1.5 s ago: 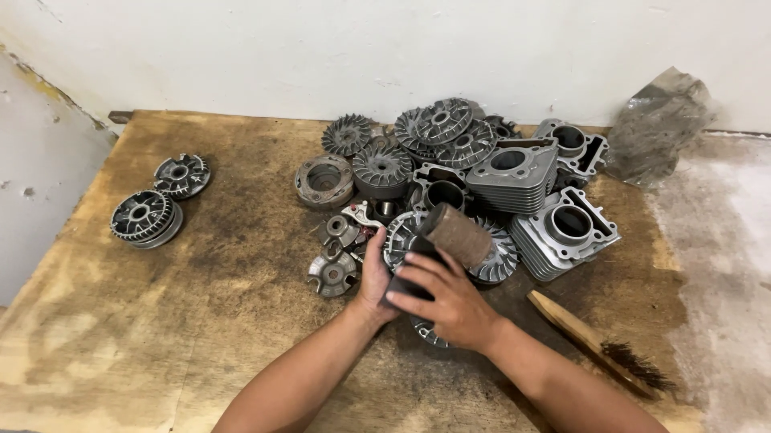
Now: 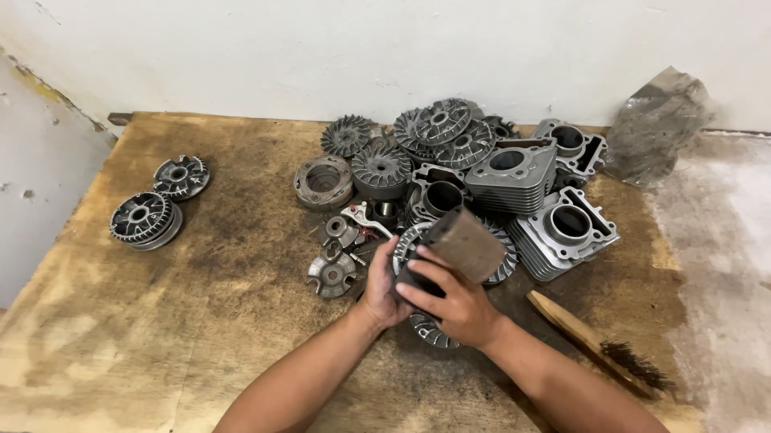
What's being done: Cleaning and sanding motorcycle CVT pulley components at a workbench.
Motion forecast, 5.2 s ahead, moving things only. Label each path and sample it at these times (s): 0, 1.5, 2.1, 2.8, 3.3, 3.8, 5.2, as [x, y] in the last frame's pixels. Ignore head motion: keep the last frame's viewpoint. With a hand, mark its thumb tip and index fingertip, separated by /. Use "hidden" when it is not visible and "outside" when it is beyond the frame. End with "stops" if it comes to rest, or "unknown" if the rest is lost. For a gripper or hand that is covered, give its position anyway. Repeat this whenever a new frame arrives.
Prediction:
curled sandpaper strip: [448, 255] [461, 250] [462, 249] [472, 243] [473, 247] [468, 246] [466, 242]
left hand: [392, 236]/[430, 248] [405, 236]/[448, 238] [404, 241]/[443, 242] [406, 243]/[438, 247] [407, 242]/[438, 242] [403, 247]/[435, 249] [403, 248]/[436, 246]
right hand: [424, 301]/[398, 285] [423, 287]/[402, 275] [421, 283]/[407, 271] [432, 274]/[411, 262] [431, 274]/[415, 261] [426, 280]/[406, 271] [429, 277]/[404, 270]

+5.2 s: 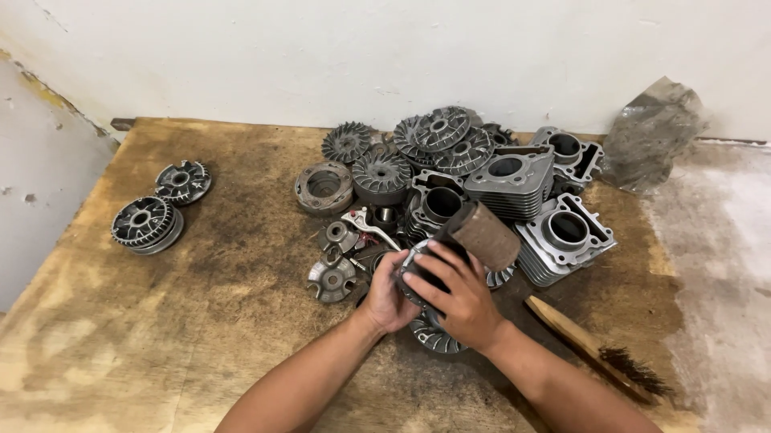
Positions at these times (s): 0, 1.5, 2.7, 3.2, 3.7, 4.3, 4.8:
ribbed metal variator pulley: [414, 272] [417, 271] [413, 261] [407, 253] [402, 247] stops
curled sandpaper strip: [465, 247] [472, 245] [480, 243] [468, 249] [450, 251] [445, 250] [446, 258]
left hand: [403, 253]/[435, 251] [406, 249]/[440, 248] [379, 235]/[415, 234] [373, 234]/[406, 228] [361, 228]/[396, 225] [353, 239]/[390, 236] [360, 232]/[400, 230]
right hand: [428, 281]/[404, 274] [428, 282]/[409, 270] [439, 269]/[420, 257] [437, 272]/[413, 262] [427, 290]/[395, 285] [435, 293]/[393, 286] [437, 287]/[398, 278]

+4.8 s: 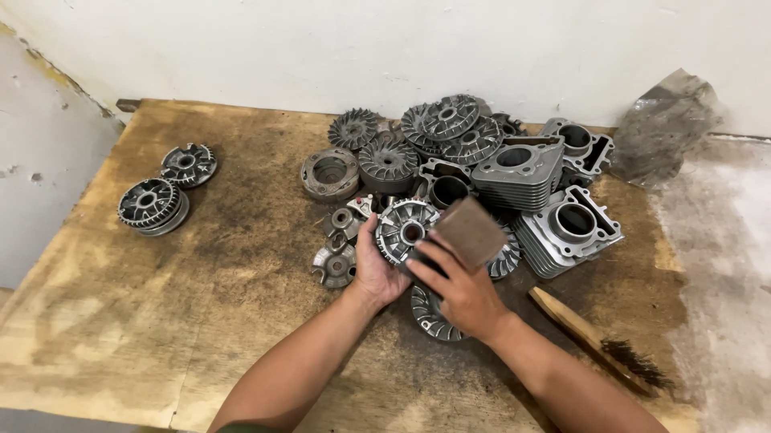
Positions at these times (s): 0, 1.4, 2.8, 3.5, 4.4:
ribbed metal variator pulley: [410, 232] [419, 276] [417, 267] [412, 265] [422, 266]
curled sandpaper strip: [455, 243] [479, 279] [477, 265] [472, 259] [478, 259]
left hand: [369, 215]/[409, 214] [379, 257]/[418, 249] [379, 248]/[418, 243] [372, 238]/[414, 240] [384, 246]/[427, 245]
right hand: [445, 272]/[407, 261] [465, 319]/[422, 302] [455, 314]/[418, 295] [452, 308]/[417, 298] [451, 304]/[431, 290]

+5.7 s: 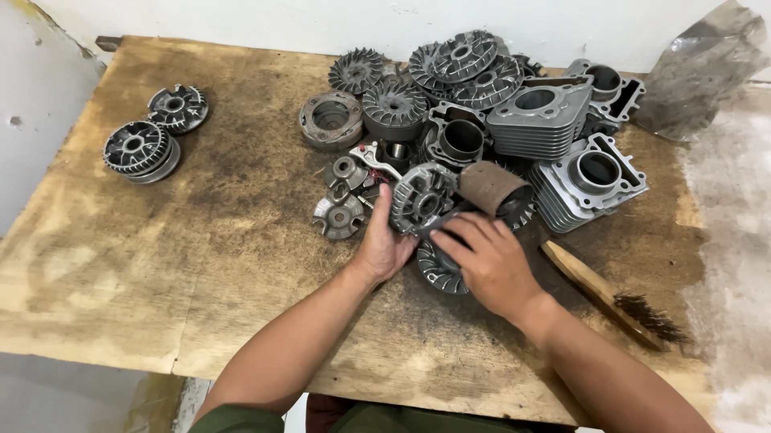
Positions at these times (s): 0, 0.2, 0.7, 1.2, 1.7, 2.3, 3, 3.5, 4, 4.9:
curled sandpaper strip: [484, 201] [519, 197] [500, 195] [510, 195] [515, 198] [510, 201] [488, 197] [489, 193] [513, 187] [480, 202]
left hand: [382, 181]/[426, 175] [370, 177]/[416, 171] [377, 180]/[423, 173] [377, 181]/[421, 170] [378, 182]/[419, 176] [374, 174]/[425, 179] [389, 191]/[434, 192] [390, 198]/[431, 191] [384, 186]/[427, 190] [389, 198]/[435, 225]
right hand: [456, 244]/[432, 231] [486, 228]/[464, 207] [467, 237]/[438, 224] [472, 233]/[448, 214] [477, 233]/[452, 213] [470, 243]/[441, 225] [459, 244]/[433, 237] [462, 242]/[437, 236] [479, 236]/[446, 225] [451, 261]/[428, 255]

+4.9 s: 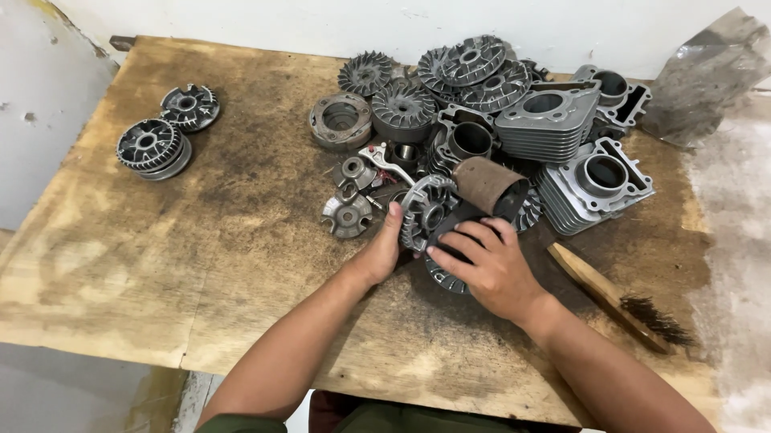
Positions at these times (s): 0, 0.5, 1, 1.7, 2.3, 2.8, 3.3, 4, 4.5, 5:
curled sandpaper strip: [481, 201] [482, 199] [480, 204] [482, 203] [484, 204] [531, 185] [491, 198] [487, 195] [486, 204] [498, 197]
left hand: [393, 196]/[437, 223] [399, 196]/[436, 210] [393, 185]/[442, 219] [394, 196]/[438, 209] [402, 201]/[436, 197] [376, 183]/[435, 206] [382, 187]/[435, 184] [374, 180]/[432, 182] [375, 180]/[428, 180] [381, 183]/[434, 183]
right hand: [453, 258]/[429, 252] [459, 248]/[437, 242] [455, 257]/[433, 249] [453, 252]/[436, 245] [454, 252]/[437, 249] [498, 224]/[473, 211] [469, 246]/[437, 232] [462, 250]/[437, 241] [467, 254]/[430, 243] [484, 237]/[453, 230]

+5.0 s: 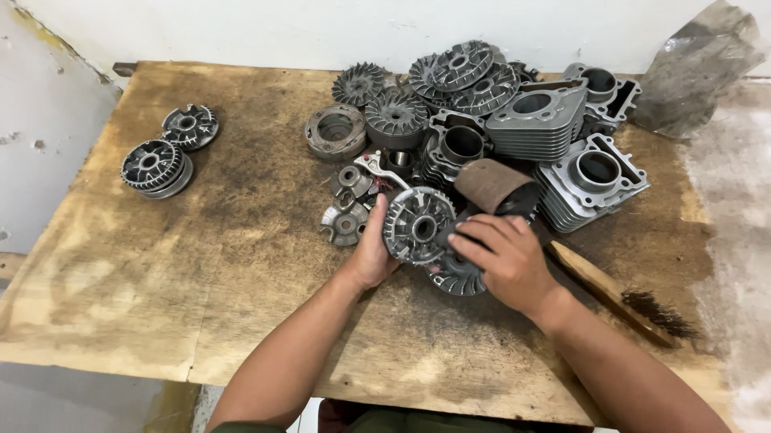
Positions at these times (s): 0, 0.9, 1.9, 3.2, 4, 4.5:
ribbed metal variator pulley: [419, 225] [419, 223] [424, 227] [415, 217] [437, 249] [445, 243]
curled sandpaper strip: [490, 200] [499, 201] [486, 192] [514, 187] [486, 221] [492, 219]
left hand: [375, 192]/[428, 190] [380, 194]/[427, 191] [388, 187]/[439, 204] [372, 192]/[432, 204] [411, 206]/[451, 244] [423, 215]/[457, 247]
right hand: [478, 240]/[448, 235] [481, 238]/[445, 229] [464, 255]/[442, 249] [494, 237]/[462, 232] [478, 280]/[457, 277] [478, 278]/[455, 271]

